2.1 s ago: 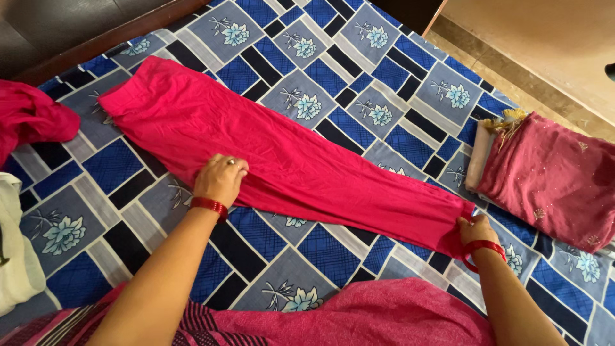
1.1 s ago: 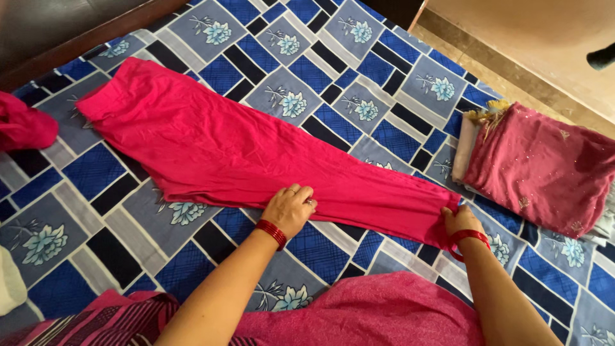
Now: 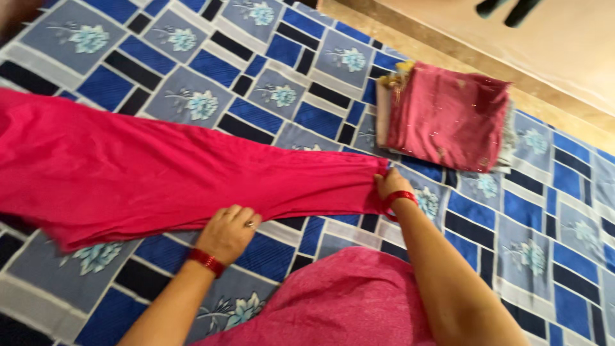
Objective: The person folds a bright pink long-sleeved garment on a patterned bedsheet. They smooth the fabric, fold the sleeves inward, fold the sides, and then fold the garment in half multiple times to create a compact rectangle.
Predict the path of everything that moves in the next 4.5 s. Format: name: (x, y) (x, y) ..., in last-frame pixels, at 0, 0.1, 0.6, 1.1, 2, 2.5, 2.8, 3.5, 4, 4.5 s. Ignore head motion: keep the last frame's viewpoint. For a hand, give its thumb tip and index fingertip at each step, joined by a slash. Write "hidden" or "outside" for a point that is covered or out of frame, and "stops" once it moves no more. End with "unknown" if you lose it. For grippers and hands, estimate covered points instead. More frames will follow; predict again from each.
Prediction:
bright pink leggings: (154, 178) (147, 176) (159, 172) (240, 198) (230, 195) (234, 191) (233, 194) (234, 196) (236, 196) (240, 197)
left hand: (250, 227)/(255, 218) (239, 225)/(244, 214) (120, 225)/(124, 214) (203, 275)/(206, 253) (163, 207)/(135, 175) (84, 147)/(73, 124) (84, 155)/(99, 148) (111, 152)/(86, 163) (82, 147)/(57, 141) (78, 180)/(62, 177)
right hand: (376, 174)/(390, 175) (375, 173)/(390, 176) (383, 169)/(397, 167) (438, 187)/(461, 184) (230, 203)/(236, 169) (230, 209)/(235, 172) (230, 211)/(235, 173) (230, 209)/(240, 175) stops

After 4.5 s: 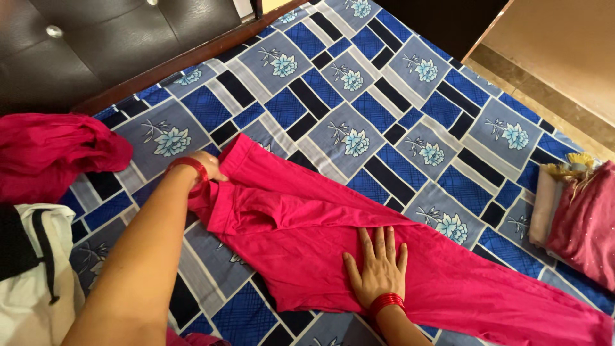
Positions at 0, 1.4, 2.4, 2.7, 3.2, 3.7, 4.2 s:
bright pink leggings: (351, 242) (355, 242) (355, 238) (349, 227) stops
left hand: (223, 178)/(212, 171) (204, 183)/(210, 183) (229, 196)/(230, 194) (225, 174)/(220, 180) (234, 158)/(232, 163) (244, 159)/(241, 149) (242, 152)/(241, 139)

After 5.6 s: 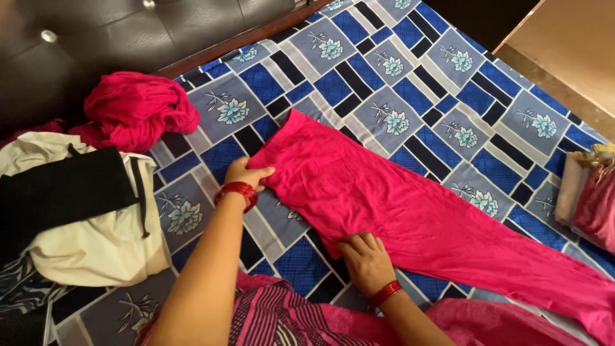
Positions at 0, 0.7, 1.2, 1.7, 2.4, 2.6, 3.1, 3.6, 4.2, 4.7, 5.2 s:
bright pink leggings: (399, 211) (389, 201) (375, 203) (352, 206) (358, 212) (355, 212) (361, 217) (382, 219) (379, 216) (367, 210) (373, 211)
left hand: (270, 167)/(261, 164) (350, 228)/(355, 193) (387, 235)/(378, 203) (419, 241)/(419, 208) (475, 231)/(470, 217) (478, 238)/(477, 234) (506, 268)/(505, 262) (515, 298)/(513, 253) (490, 271)/(492, 234) (478, 271)/(481, 235) (402, 237)/(397, 201)
right hand: (344, 258)/(337, 248) (376, 223)/(398, 203) (419, 228)/(445, 216) (438, 255)/(443, 222) (578, 289)/(586, 294) (579, 290)/(585, 293) (591, 289)/(601, 310) (566, 286)/(611, 290) (487, 272)/(504, 248) (479, 276)/(499, 251) (559, 291)/(614, 312)

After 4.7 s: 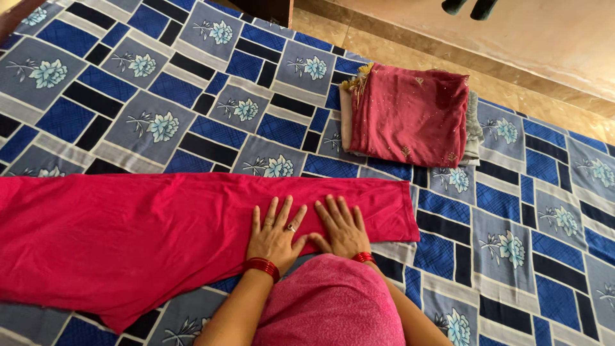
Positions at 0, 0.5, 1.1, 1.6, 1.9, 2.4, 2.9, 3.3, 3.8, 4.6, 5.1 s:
bright pink leggings: (168, 235) (184, 229) (176, 219) (153, 219) (150, 225) (163, 225) (161, 230) (64, 251) (80, 235) (78, 250) (81, 253)
left hand: (305, 230)/(293, 196) (225, 238)/(202, 207) (223, 244)/(203, 217) (198, 202)/(201, 202) (188, 207)/(172, 190) (19, 208)/outside (10, 223)/outside outside (102, 303)/(108, 276) (145, 288)/(113, 246) (150, 271)/(126, 241)
right hand: (312, 231)/(321, 199) (379, 205)/(420, 199) (322, 177)/(325, 172) (216, 235)/(219, 198) (260, 198)/(270, 174) (293, 185)/(313, 190) (276, 170)/(294, 165) (205, 156)/(232, 157) (228, 188)/(236, 189) (173, 245)/(175, 205) (198, 196)/(219, 168)

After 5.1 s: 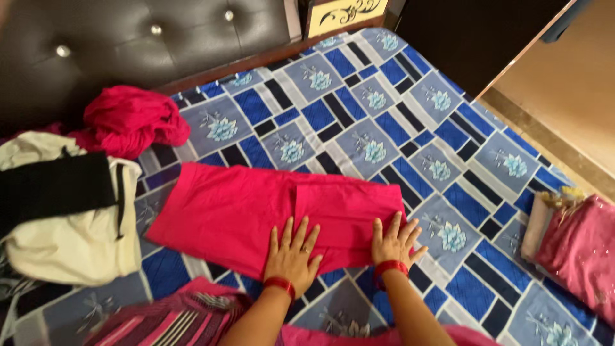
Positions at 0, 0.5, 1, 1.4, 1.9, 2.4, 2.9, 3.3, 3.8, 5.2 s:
bright pink leggings: (281, 213) (286, 214) (284, 215) (286, 217) (284, 214) (280, 214) (277, 226) (275, 220) (277, 218) (277, 209)
left hand: (319, 256)/(316, 224) (320, 257)/(319, 224) (319, 260)/(317, 227) (322, 257)/(318, 224) (320, 255)/(318, 222) (316, 223)/(305, 206) (303, 208)/(307, 190) (300, 203)/(302, 175) (356, 218)/(338, 186) (273, 260)/(270, 243)
right hand: (372, 220)/(397, 208) (353, 211)/(370, 188) (313, 228)/(324, 197) (384, 209)/(404, 194) (345, 219)/(360, 193) (378, 235)/(398, 215) (380, 234)/(402, 214) (382, 234)/(399, 215) (382, 234)/(399, 215) (359, 236)/(383, 213)

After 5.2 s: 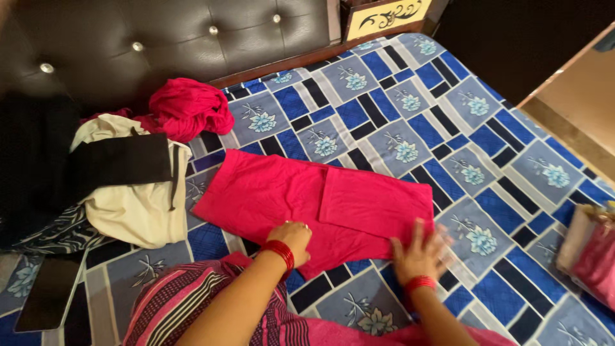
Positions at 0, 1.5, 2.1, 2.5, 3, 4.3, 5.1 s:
bright pink leggings: (312, 207) (317, 202) (314, 202) (314, 205) (313, 205) (303, 204) (328, 218)
left hand: (307, 254)/(304, 239) (226, 219)/(228, 209) (241, 196)/(239, 188) (343, 264)/(329, 212) (348, 267)/(330, 216) (324, 228)/(321, 209) (356, 275)/(357, 233)
right hand: (390, 238)/(416, 217) (326, 230)/(338, 229) (328, 223)/(340, 228) (334, 231)/(344, 229) (334, 226)/(330, 203) (417, 248)/(432, 240) (444, 261)/(458, 257)

